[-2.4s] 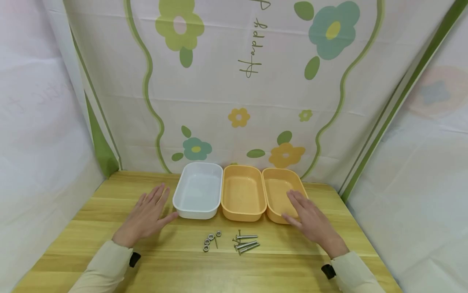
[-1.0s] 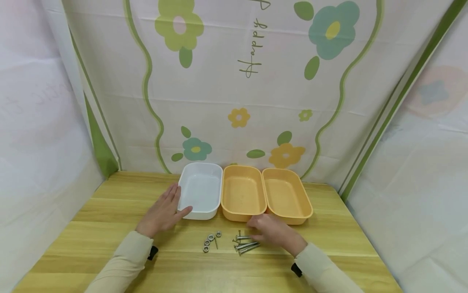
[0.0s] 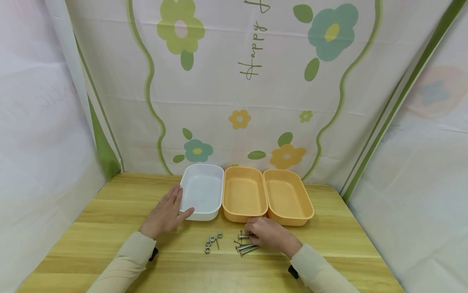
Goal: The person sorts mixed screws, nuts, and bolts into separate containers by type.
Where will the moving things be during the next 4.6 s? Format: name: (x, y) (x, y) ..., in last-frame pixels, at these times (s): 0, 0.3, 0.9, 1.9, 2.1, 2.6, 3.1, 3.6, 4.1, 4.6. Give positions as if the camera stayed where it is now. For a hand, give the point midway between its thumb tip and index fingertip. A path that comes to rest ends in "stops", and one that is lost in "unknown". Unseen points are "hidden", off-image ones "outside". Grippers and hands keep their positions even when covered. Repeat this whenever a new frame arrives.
large silver bolt: (245, 237) (246, 235) (241, 224) (221, 202) (216, 199) (203, 199) (200, 203) (212, 192) stops
right hand: (250, 240) (251, 239) (247, 228) (227, 204) (221, 202) (206, 202) (199, 200) (213, 198) (235, 211) (250, 240)

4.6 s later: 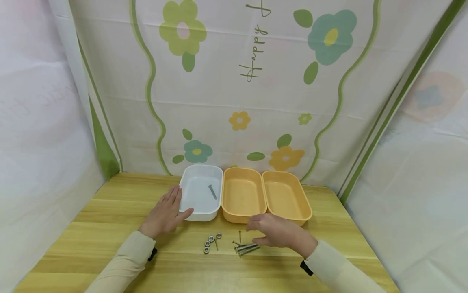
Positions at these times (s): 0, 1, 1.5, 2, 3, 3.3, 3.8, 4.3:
large silver bolt: (249, 250) (248, 255) (248, 252) (246, 232) (225, 200) (217, 195) (204, 194) (206, 193)
right hand: (249, 240) (253, 259) (254, 256) (248, 237) (226, 204) (218, 199) (204, 199) (203, 193)

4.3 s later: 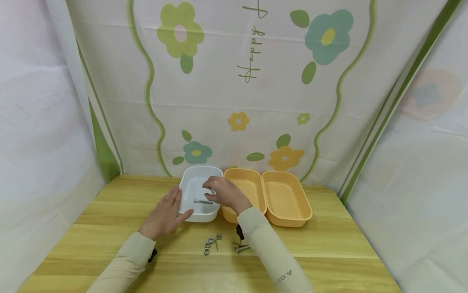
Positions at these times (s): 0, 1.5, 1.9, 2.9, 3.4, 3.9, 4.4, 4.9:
large silver bolt: (244, 248) (244, 248) (244, 248) (244, 251) (241, 244) (237, 233) (225, 216) (215, 201)
right hand: (203, 194) (243, 242) (249, 249) (253, 255) (251, 248) (244, 236) (231, 220) (223, 205)

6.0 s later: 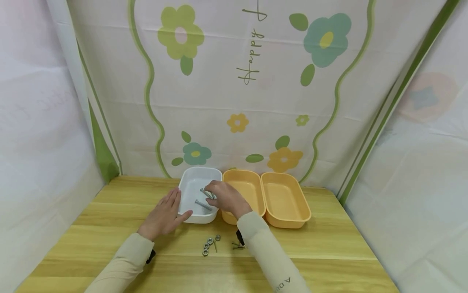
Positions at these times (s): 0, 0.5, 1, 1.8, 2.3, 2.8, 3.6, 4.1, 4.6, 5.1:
right hand: (204, 199) (216, 198) (235, 201) (253, 208) (256, 208) unknown

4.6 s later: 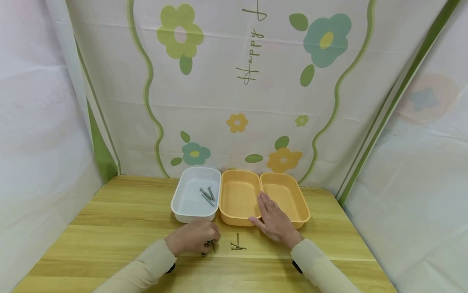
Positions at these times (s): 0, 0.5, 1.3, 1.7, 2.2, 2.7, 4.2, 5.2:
thin dark screw: (214, 247) (216, 249) (221, 235) (225, 224) (234, 208) (238, 195) (250, 203) (250, 203)
left hand: (210, 248) (213, 249) (214, 236) (218, 222) (227, 209) (232, 197) (232, 219) (230, 248)

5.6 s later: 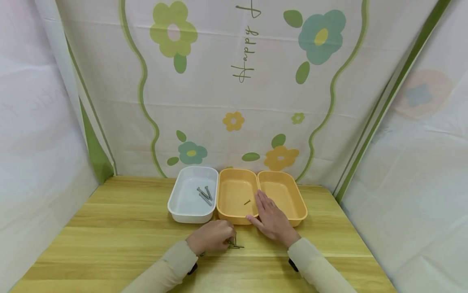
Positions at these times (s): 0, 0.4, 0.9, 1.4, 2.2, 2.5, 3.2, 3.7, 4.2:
thin dark screw: (233, 243) (233, 243) (233, 240) (233, 232) (235, 206) (235, 200) (237, 210) (237, 210) hidden
thin dark screw: (234, 247) (235, 252) (242, 263) stops
left hand: (225, 245) (227, 245) (223, 242) (222, 233) (230, 209) (229, 203) (228, 198) (233, 206) (235, 226)

